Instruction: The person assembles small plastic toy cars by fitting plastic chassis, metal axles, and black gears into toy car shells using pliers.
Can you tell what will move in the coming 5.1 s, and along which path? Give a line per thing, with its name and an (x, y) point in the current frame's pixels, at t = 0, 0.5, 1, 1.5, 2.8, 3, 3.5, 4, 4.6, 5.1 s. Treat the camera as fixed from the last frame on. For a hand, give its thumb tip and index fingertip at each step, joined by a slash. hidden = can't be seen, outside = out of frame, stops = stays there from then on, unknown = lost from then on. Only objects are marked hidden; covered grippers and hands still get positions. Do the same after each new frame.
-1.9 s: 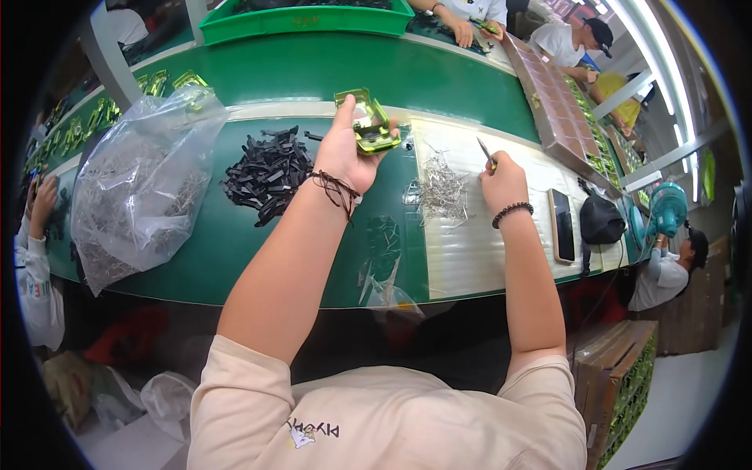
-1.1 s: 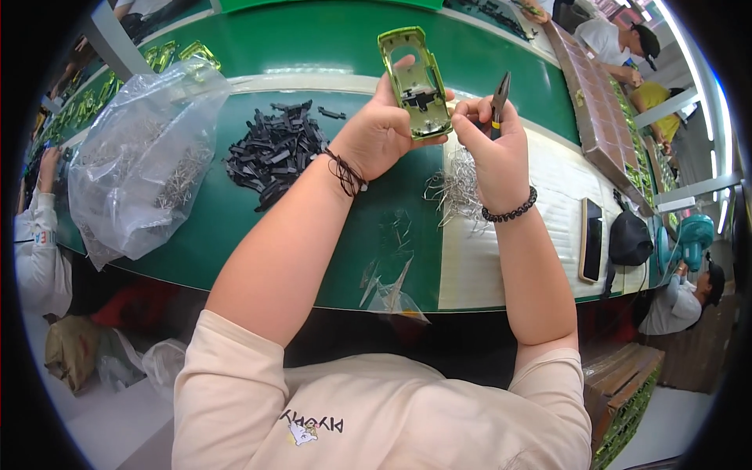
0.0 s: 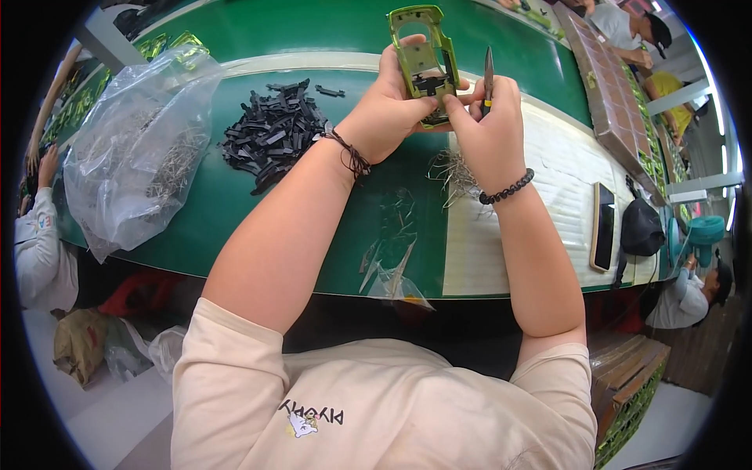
needle-nose pliers: (488, 85) (446, 101) (459, 106) (462, 108) (475, 110) (469, 116) (473, 115) (485, 85) (448, 112) (447, 112)
green toy car shell: (425, 66) (414, 67) (422, 78) (425, 85) (414, 58) (413, 59) (415, 60) (424, 64) (406, 52) (410, 56)
left hand: (441, 99)/(427, 40) (428, 103)/(411, 48) (423, 115)/(420, 60) (424, 124)/(427, 73) (411, 106)/(418, 31) (397, 101)/(421, 29) (405, 97)/(425, 30) (436, 102)/(426, 35) (417, 89)/(400, 30) (417, 97)/(404, 38)
right hand: (453, 102)/(471, 100) (455, 118)/(452, 103) (453, 130)/(466, 127) (458, 131)/(456, 123) (455, 110)/(462, 98) (458, 124)/(456, 103) (460, 123)/(457, 102) (458, 104)/(482, 88) (449, 139)/(451, 120) (457, 139)/(454, 116)

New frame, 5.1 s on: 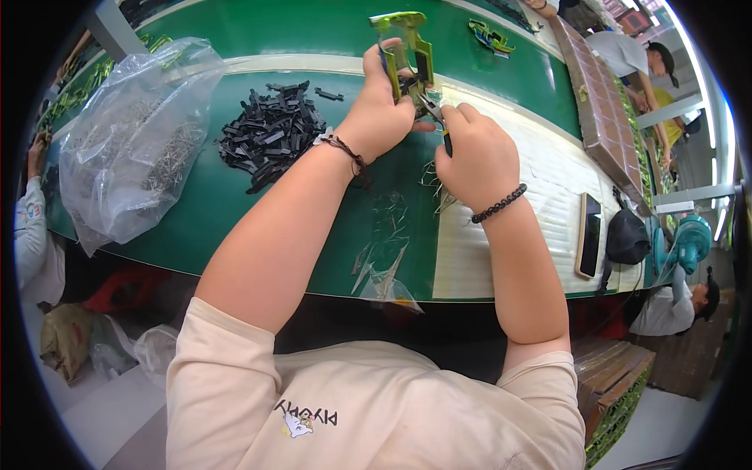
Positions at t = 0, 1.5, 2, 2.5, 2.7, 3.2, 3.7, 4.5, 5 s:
needle-nose pliers: (439, 120) (459, 121) (454, 119) (454, 118) (456, 120) (486, 111) (539, 96) (502, 116) (481, 117)
green toy car shell: (407, 63) (224, 15) (210, 29) stops
green toy car shell: (490, 38) (490, 38) (490, 38) (507, 41) (547, 35) (464, 112) (418, 62) (435, 49) (442, 59)
left hand: (411, 104)/(402, 45) (232, 23)/(220, 30) (425, 31)/(434, 10) (459, 34)/(481, 25) (492, 48)/(491, 16) (461, 83)/(443, 94) (424, 86)/(426, 57) (416, 78)/(434, 46) (442, 101)/(432, 52)
right hand: (448, 146)/(446, 124) (482, 149)/(480, 138) (473, 148)/(471, 137) (470, 151)/(467, 140) (473, 152)/(468, 139) (487, 134)/(491, 122) (511, 105)/(524, 102) (456, 119)/(479, 118) (455, 121)/(466, 115)

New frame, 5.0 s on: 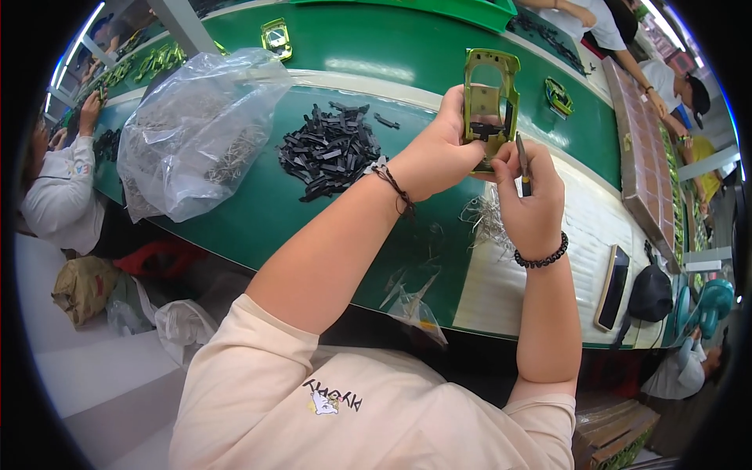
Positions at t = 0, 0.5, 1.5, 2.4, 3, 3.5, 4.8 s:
needle-nose pliers: (523, 164) (519, 158) (493, 160) (509, 154) (520, 145) (518, 152) (555, 156)
green toy car shell: (490, 112) (460, 82) (477, 97) (292, 40) (276, 39) stops
green toy car shell: (558, 96) (558, 96) (558, 96) (558, 96) (558, 96) (559, 90) (470, 100)
left hand: (490, 144)/(486, 96) (468, 128)/(462, 65) (459, 132)/(464, 74) (279, 49)/(281, 50) (453, 57)/(440, 35) (538, 96)/(526, 78) (462, 98)/(480, 94)
right hand: (499, 165)/(509, 161) (504, 167)/(523, 151) (502, 183)/(499, 156) (517, 180)/(514, 175) (526, 180)/(518, 175) (522, 184)/(522, 177) (514, 160)/(536, 160)

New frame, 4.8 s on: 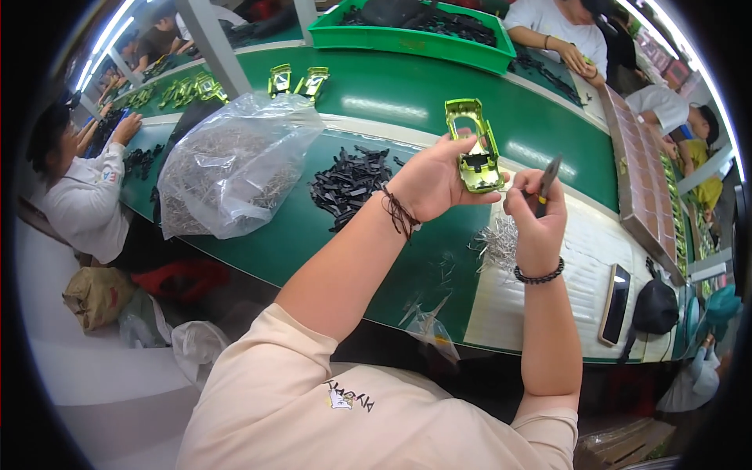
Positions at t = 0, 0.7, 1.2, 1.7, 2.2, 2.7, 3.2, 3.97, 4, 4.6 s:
needle-nose pliers: (546, 186) (531, 196) (521, 189) (525, 192) (527, 189) (521, 188) (525, 186) (493, 185) (494, 186) (490, 193)
green toy car shell: (474, 146) (485, 147) (488, 152) (485, 150) (486, 151) (485, 151) (487, 151) (466, 130) (466, 130) (476, 144)
left hand: (469, 143)/(483, 138) (467, 192)/(489, 120) (483, 188)/(491, 124) (474, 194)/(494, 123) (472, 195)/(492, 123) (481, 190)/(491, 125) (484, 188)/(491, 122) (470, 164)/(467, 108) (470, 165)/(469, 109) (465, 179)/(479, 125)
right hand: (513, 193)/(531, 191) (500, 202)/(513, 198) (494, 201)/(506, 194) (495, 202)/(509, 199) (496, 200)/(512, 200) (499, 201)/(511, 199) (498, 198)/(509, 190) (492, 209)/(498, 194) (493, 210)/(498, 193) (498, 214)/(497, 192)

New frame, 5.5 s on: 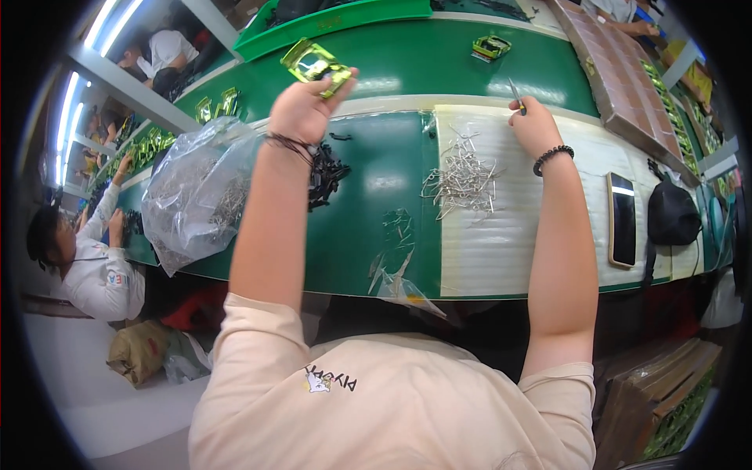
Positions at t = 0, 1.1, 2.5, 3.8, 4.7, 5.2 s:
needle-nose pliers: (517, 98) (445, 116) (484, 90) (447, 117) (434, 118) (420, 134)
green toy car shell: (317, 68) (231, 101) stops
green toy car shell: (491, 47) (501, 44) (364, 121) (357, 100) (376, 99) (334, 90)
left hand: (328, 80)/(327, 68) (484, 63)/(453, 45) (369, 111)/(397, 115) (396, 135)/(385, 71) (405, 135)/(388, 75) (377, 118)/(339, 72)
right hand: (515, 115)/(513, 113) (460, 144)/(463, 138) (471, 119)/(475, 106) (422, 143)/(425, 123) (419, 144)/(427, 124) (424, 156)/(428, 140)

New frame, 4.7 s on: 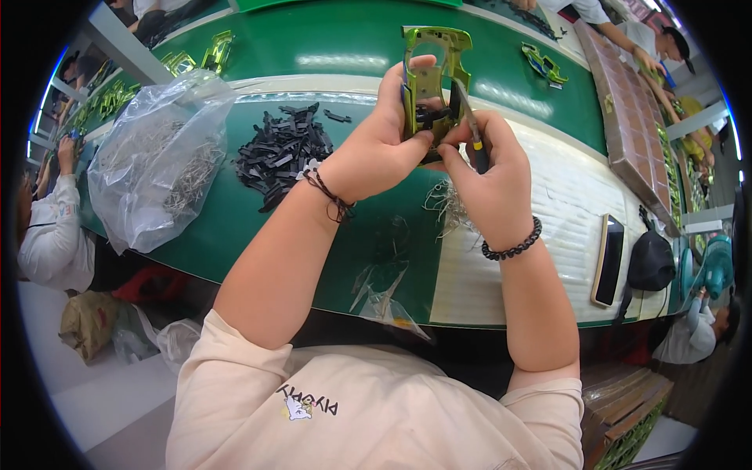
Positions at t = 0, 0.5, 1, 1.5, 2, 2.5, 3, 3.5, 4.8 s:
needle-nose pliers: (471, 127) (447, 139) (442, 142) (442, 144) (485, 130) (481, 129) (485, 126) (467, 119) (488, 133)
green toy car shell: (432, 92) (387, 61) (390, 61) (419, 76) (357, 49) (264, 32) (255, 44) stops
green toy car shell: (543, 63) (543, 63) (543, 63) (543, 63) (543, 63) (543, 63) (543, 63) (543, 63) (426, 91)
left hand: (433, 137)/(432, 61) (402, 108)/(372, 40) (397, 111)/(378, 42) (406, 124)/(398, 56) (368, 81)/(333, 33) (256, 53)/(260, 42) (254, 50)/(246, 45) (504, 43)/(526, 45) (408, 141)/(425, 64)
right hand: (446, 152)/(460, 131) (446, 166)/(452, 148) (441, 170)/(444, 147) (452, 173)/(449, 144) (493, 154)/(490, 138) (497, 152)/(494, 146) (494, 155)/(491, 145) (481, 152)/(478, 142) (452, 149)/(473, 139)

